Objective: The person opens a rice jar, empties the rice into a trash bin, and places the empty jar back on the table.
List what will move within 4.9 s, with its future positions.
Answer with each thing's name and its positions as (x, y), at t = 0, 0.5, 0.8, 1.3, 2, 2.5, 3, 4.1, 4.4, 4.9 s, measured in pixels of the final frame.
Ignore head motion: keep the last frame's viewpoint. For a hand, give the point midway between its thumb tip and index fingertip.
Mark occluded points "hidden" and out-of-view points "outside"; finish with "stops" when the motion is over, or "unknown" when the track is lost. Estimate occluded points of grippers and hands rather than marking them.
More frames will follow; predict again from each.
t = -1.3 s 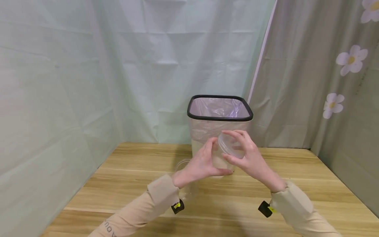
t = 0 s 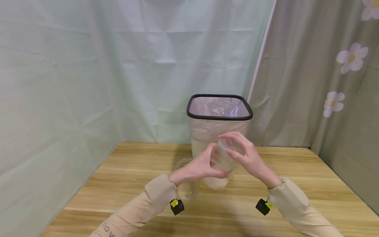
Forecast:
clear plastic rice jar: (221, 166) (221, 172) (219, 170) (220, 166) (220, 164) (220, 166) (219, 170) (221, 174) (221, 173) (221, 170)
clear lid of the rice jar: (230, 149) (229, 154) (228, 154) (230, 150) (228, 150) (228, 151) (227, 154) (230, 158) (231, 158) (232, 156)
left hand: (219, 162) (219, 165) (218, 167) (218, 165) (216, 163) (218, 163) (216, 167) (219, 171) stops
right hand: (217, 144) (217, 150) (217, 151) (219, 144) (215, 142) (214, 143) (213, 149) (217, 153) (220, 145) (221, 144)

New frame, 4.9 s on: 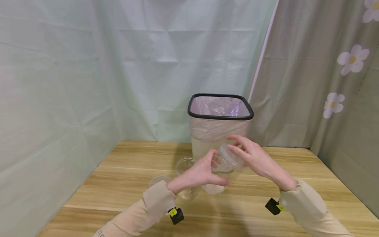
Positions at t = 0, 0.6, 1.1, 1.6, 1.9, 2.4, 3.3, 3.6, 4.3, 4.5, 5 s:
right hand: (221, 144) (218, 151) (217, 153) (218, 159) (220, 163) (221, 152) (224, 147) (221, 149) (221, 154) (221, 155) (221, 157)

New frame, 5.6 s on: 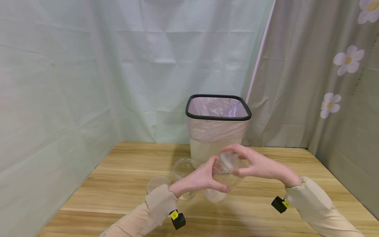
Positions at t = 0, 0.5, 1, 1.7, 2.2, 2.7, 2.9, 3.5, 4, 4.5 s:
clear plastic rice jar: (223, 177) (224, 177) (224, 178) (223, 179) (222, 182) (220, 182) (220, 181) (216, 173) (213, 166) (207, 159)
clear lid of the rice jar: (232, 162) (235, 163) (236, 164) (235, 165) (234, 166) (237, 155) (239, 153) (247, 151) (238, 162) (229, 170)
left hand: (220, 177) (220, 175) (220, 176) (220, 178) (218, 181) (215, 180) (214, 179) (212, 169) (209, 162) (203, 156)
right hand: (220, 161) (223, 153) (221, 159) (221, 162) (222, 165) (225, 156) (227, 151) (235, 145) (226, 159) (216, 170)

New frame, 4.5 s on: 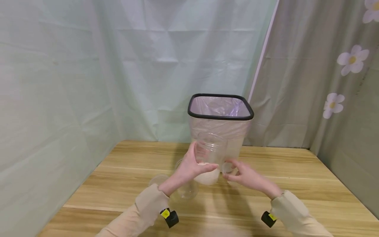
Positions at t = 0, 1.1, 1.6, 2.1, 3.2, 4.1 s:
clear plastic rice jar: (209, 159) (196, 147) (192, 144) (186, 141) (181, 138) (176, 136)
clear lid of the rice jar: (230, 169) (221, 185) (216, 186) (212, 187) (213, 189) (213, 190)
left hand: (205, 155) (191, 143) (187, 141) (180, 138) (175, 134) (170, 132)
right hand: (218, 169) (207, 181) (203, 183) (200, 184) (204, 178) (221, 168)

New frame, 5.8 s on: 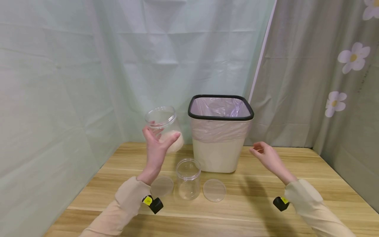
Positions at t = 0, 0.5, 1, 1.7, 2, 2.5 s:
clear plastic rice jar: (165, 130) (163, 127) (161, 127) (162, 121) (162, 119) hidden
left hand: (159, 127) (157, 126) (155, 125) (155, 119) (157, 117) unknown
right hand: (246, 147) (254, 137) (258, 129) (257, 117) (256, 113) unknown

